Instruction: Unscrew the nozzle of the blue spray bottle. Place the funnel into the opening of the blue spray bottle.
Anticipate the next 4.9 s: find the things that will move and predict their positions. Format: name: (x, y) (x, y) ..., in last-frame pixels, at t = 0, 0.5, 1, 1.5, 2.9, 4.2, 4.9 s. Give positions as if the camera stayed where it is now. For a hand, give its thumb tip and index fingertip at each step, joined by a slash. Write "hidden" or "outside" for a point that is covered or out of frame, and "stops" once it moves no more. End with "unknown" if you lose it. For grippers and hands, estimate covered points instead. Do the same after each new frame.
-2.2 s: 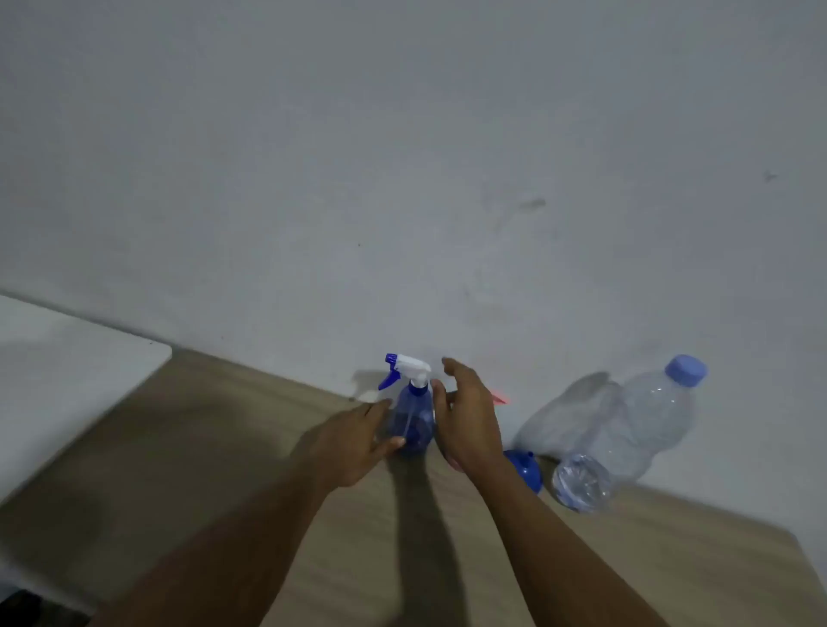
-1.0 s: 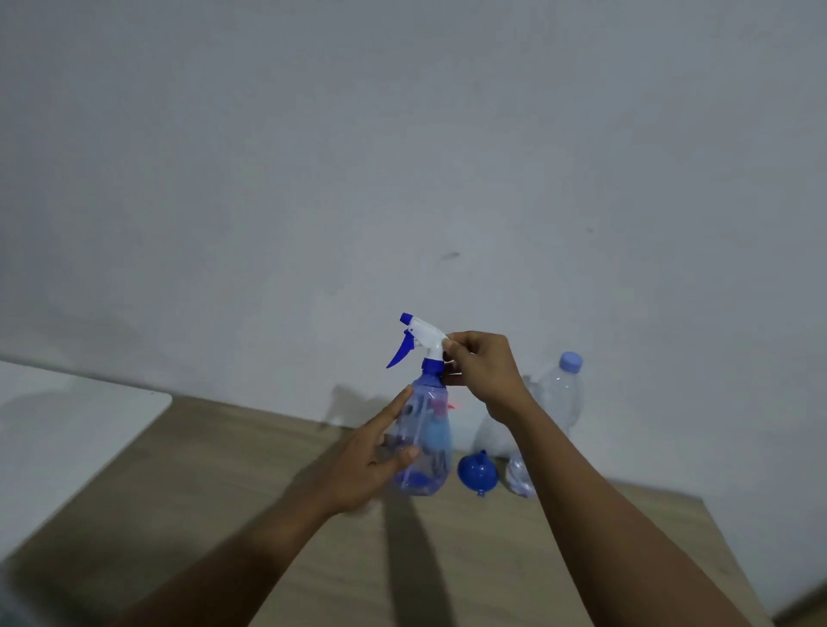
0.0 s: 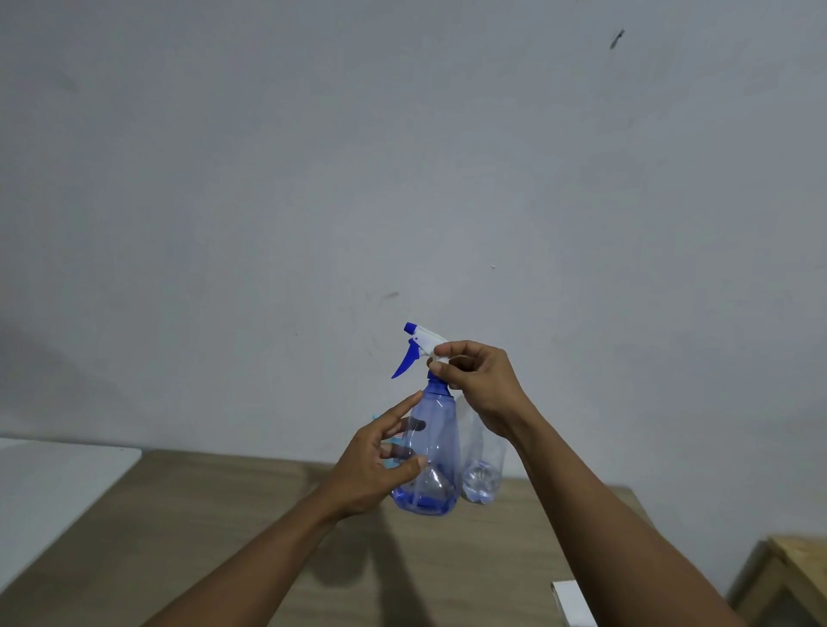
translucent blue spray bottle body: (428, 456) (429, 449) (429, 446) (421, 446) (388, 544) (400, 558) (401, 561)
white and blue spray nozzle with tube: (425, 344) (421, 339) (421, 335) (413, 335) (486, 405) (465, 573) (465, 573)
left hand: (430, 456)/(421, 394) (431, 454)/(418, 390) (433, 456)/(418, 389) (423, 459)/(409, 392) (394, 574)/(384, 509) (401, 564)/(387, 520) (402, 561)/(385, 529)
right hand: (431, 367)/(433, 356) (435, 362)/(429, 349) (435, 360)/(431, 343) (430, 363)/(424, 344) (497, 427)/(491, 410) (455, 512)/(453, 512) (442, 504)/(439, 505)

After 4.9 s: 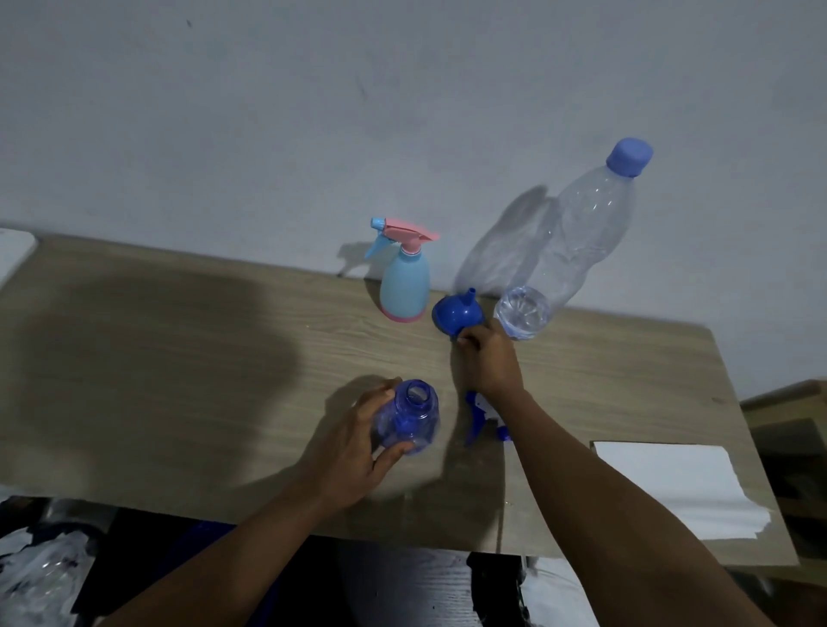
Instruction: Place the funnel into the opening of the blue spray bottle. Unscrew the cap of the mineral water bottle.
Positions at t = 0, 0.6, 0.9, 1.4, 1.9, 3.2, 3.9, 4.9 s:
translucent blue spray bottle body: (408, 418) (410, 421) (410, 425) (418, 433) stops
blue plastic funnel: (457, 314) (483, 336) (466, 356) (437, 372) (426, 373) (400, 364) stops
clear mineral water bottle: (571, 249) (571, 249) (571, 249) (571, 249) (571, 249) (592, 284) (691, 523) (707, 547)
light blue bottle cap: (629, 156) (629, 156) (629, 156) (629, 156) (629, 156) (648, 193) (778, 444) outside
left hand: (411, 437)/(389, 387) (398, 443)/(389, 396) (393, 449)/(387, 402) (402, 456)/(364, 373) (433, 432)/(403, 361) (601, 266)/(577, 227) (709, 532)/(695, 461) (742, 542)/(742, 463)
right hand: (465, 343)/(460, 343) (531, 340)/(515, 341) (509, 368)/(491, 366) (484, 394)/(466, 395) (479, 389)/(466, 396) (648, 270)/(657, 228) (766, 532)/(782, 460) (821, 467)/(801, 449)

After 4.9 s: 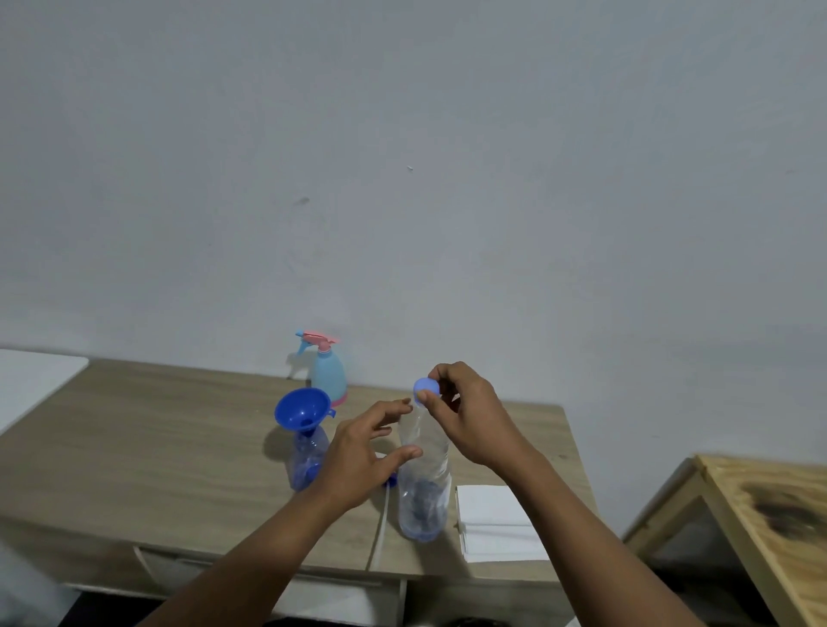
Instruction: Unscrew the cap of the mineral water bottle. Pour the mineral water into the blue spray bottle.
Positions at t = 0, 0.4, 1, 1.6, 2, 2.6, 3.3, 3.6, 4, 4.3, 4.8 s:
blue plastic funnel: (302, 410) (302, 410) (302, 410) (302, 410) (302, 410) (302, 410) (318, 408) (320, 410) (328, 411) stops
clear mineral water bottle: (424, 468) (427, 464) (427, 465) (430, 460) (432, 453) (431, 455) (419, 452) (376, 441) (378, 470) (385, 466) (402, 461)
light blue bottle cap: (426, 389) (431, 386) (431, 387) (439, 375) (489, 457) (493, 470) stops
left hand: (421, 448)/(412, 403) (424, 445)/(416, 403) (424, 448)/(416, 407) (423, 449)/(416, 405) (424, 448)/(411, 406) (421, 451)/(411, 406) (336, 412)/(322, 382) (297, 426)/(283, 381) (290, 432)/(294, 396) stops
right hand: (421, 389)/(426, 389) (417, 390)/(428, 387) (423, 391)/(425, 385) (445, 375)/(430, 367) (484, 456)/(487, 460) (482, 466)/(482, 431) (398, 454)/(445, 388) (346, 443)/(378, 367) (341, 462)/(343, 383) (351, 462)/(338, 385) (361, 458)/(343, 385)

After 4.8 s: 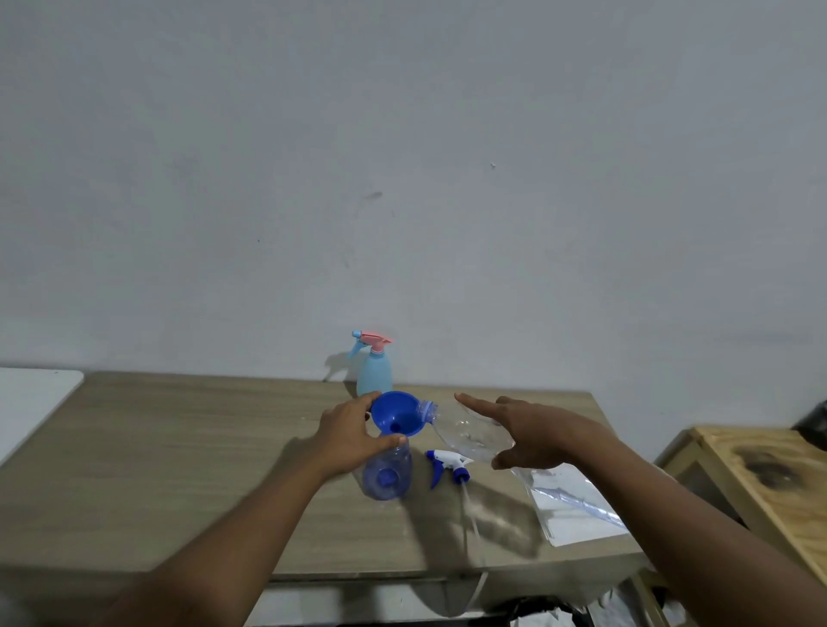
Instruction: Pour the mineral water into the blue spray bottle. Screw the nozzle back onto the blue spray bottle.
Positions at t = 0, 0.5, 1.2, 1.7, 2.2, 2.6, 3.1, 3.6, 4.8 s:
translucent blue spray bottle body: (385, 471) (385, 471) (385, 471) (385, 471) (385, 471) (385, 471) (392, 469) (392, 467) (345, 466)
blue plastic funnel: (397, 414) (396, 413) (395, 414) (395, 415) (396, 414) (397, 415) (399, 411) (427, 396) (405, 510)
clear mineral water bottle: (530, 459) (532, 459) (515, 456) (529, 447) stops
left hand: (408, 438)/(392, 401) (408, 437)/(391, 400) (407, 441)/(394, 403) (407, 445)/(392, 403) (404, 442)/(389, 401) (394, 437)/(387, 396) (379, 459)/(369, 415) (394, 459)/(393, 429) (344, 460)/(340, 428)
right hand: (493, 459)/(459, 388) (495, 459)/(457, 390) (486, 454)/(472, 375) (514, 451)/(566, 383) (513, 469)/(529, 454) (447, 415)/(438, 419) (439, 414)/(423, 414) (457, 403)/(448, 403) (444, 465)/(438, 442)

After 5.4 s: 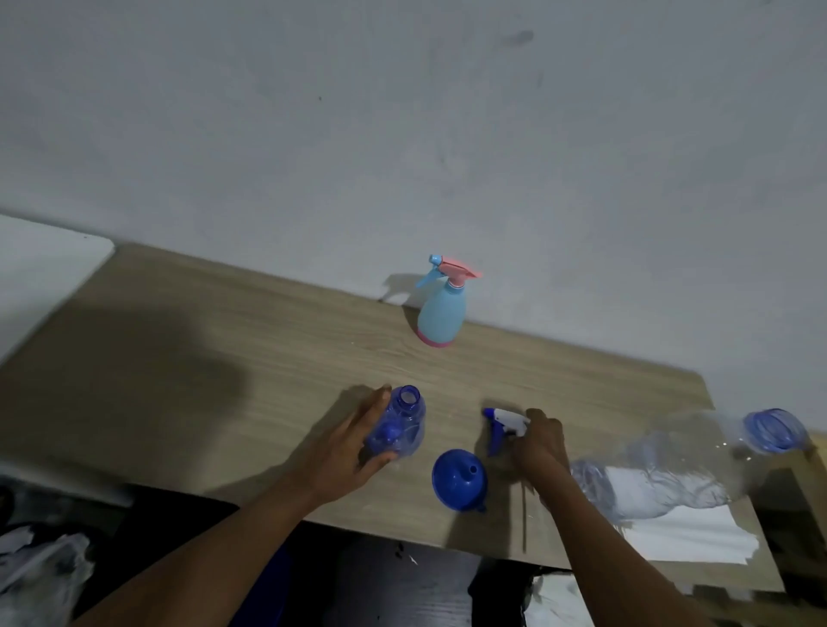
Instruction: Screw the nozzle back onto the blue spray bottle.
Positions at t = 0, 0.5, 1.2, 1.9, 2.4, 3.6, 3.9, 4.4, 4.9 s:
translucent blue spray bottle body: (399, 423) (401, 423) (430, 420) (541, 487) (569, 506) (604, 494) (607, 489) (586, 466) (588, 461)
white and blue spray nozzle with tube: (508, 421) (491, 421) (567, 241) (630, 214) (594, 261) (672, 255) (670, 242) (653, 232) (654, 222)
left hand: (394, 453)/(383, 388) (399, 453)/(386, 389) (428, 442)/(423, 364) (521, 485)/(522, 375) (532, 481)/(555, 365) (555, 471)/(600, 359) (555, 460)/(605, 352) (549, 450)/(574, 334) (552, 444)/(579, 325)
right hand: (510, 431)/(521, 418) (502, 428)/(506, 415) (578, 286)/(591, 261) (645, 298)/(665, 249) (637, 345)/(636, 294) (663, 340)/(639, 292) (671, 327)/(637, 277) (647, 314)/(625, 253) (656, 306)/(620, 247)

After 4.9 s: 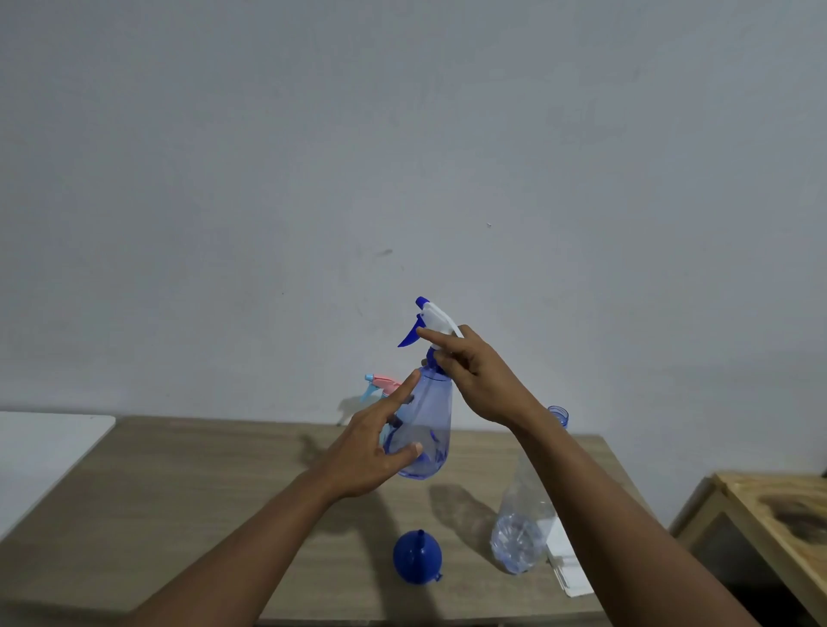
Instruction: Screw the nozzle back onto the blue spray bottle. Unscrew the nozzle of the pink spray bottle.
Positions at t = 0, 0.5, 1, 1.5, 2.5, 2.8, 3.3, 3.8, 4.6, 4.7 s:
translucent blue spray bottle body: (421, 425) (421, 418) (415, 417) (411, 416) (481, 621) outside (366, 452) (329, 418) stops
white and blue spray nozzle with tube: (435, 319) (428, 315) (429, 317) (425, 320) (430, 503) (441, 509) (363, 383) (318, 374) (327, 374) (327, 374)
left hand: (423, 441)/(413, 369) (424, 435)/(412, 365) (416, 437)/(408, 366) (417, 436)/(401, 368) (335, 565)/(303, 522) (332, 571)/(301, 521) (327, 553)/(303, 519) (326, 548)/(301, 516) (340, 490)/(331, 468) (364, 461)/(355, 437)
right hand: (442, 353)/(420, 331) (431, 354)/(417, 320) (438, 349)/(416, 325) (432, 342)/(441, 293) (415, 490)/(419, 516) (423, 493)/(434, 521) (364, 390)/(370, 399) (324, 378)/(326, 382) (405, 381)/(410, 375) (405, 391)/(409, 382)

